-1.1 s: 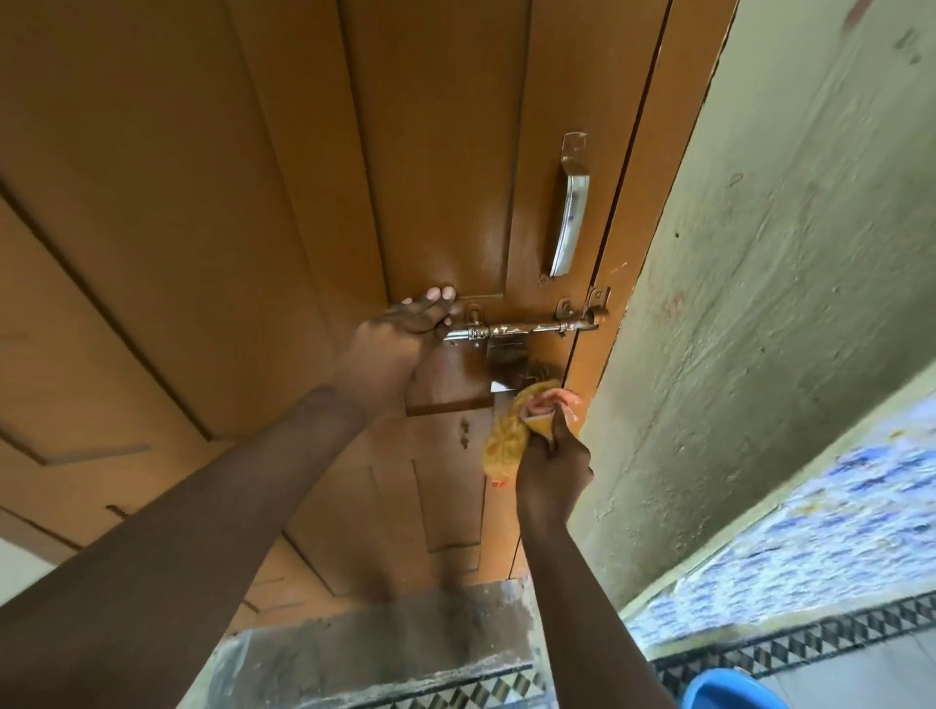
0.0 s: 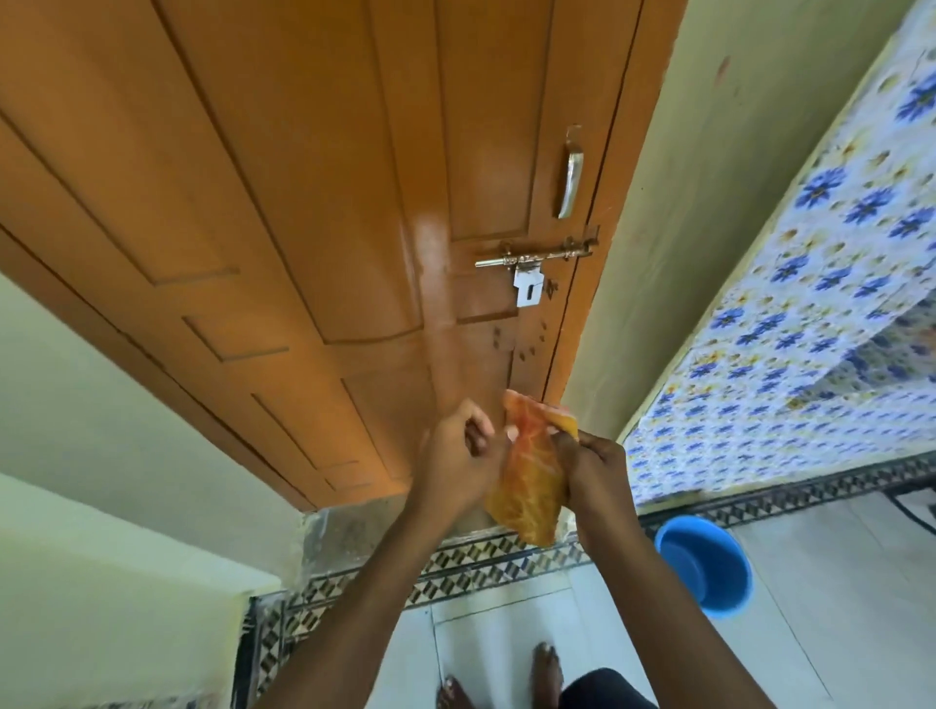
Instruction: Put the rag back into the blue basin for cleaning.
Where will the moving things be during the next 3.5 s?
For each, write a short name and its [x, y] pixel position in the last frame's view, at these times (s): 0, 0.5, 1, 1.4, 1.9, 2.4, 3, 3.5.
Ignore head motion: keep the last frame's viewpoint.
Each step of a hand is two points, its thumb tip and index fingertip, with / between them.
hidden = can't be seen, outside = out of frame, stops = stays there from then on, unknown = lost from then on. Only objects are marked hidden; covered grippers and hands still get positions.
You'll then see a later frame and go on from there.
orange-yellow rag: [532, 468] [665, 502] [847, 532] [881, 547] [912, 545] [778, 546] [697, 559] [684, 560]
left hand: [511, 431]/[494, 436] [645, 497]/[645, 475] [820, 508]/[820, 502] [873, 518]/[834, 481] [889, 519]/[903, 488] [756, 543]/[746, 530] [682, 563]/[683, 558] [681, 570]/[674, 563]
right hand: [550, 433]/[533, 443] [721, 452]/[705, 466] [885, 514]/[870, 486] [911, 508]/[895, 506] [932, 529]/[894, 523] [798, 543]/[783, 537] [702, 563]/[703, 552] [691, 557]/[686, 554]

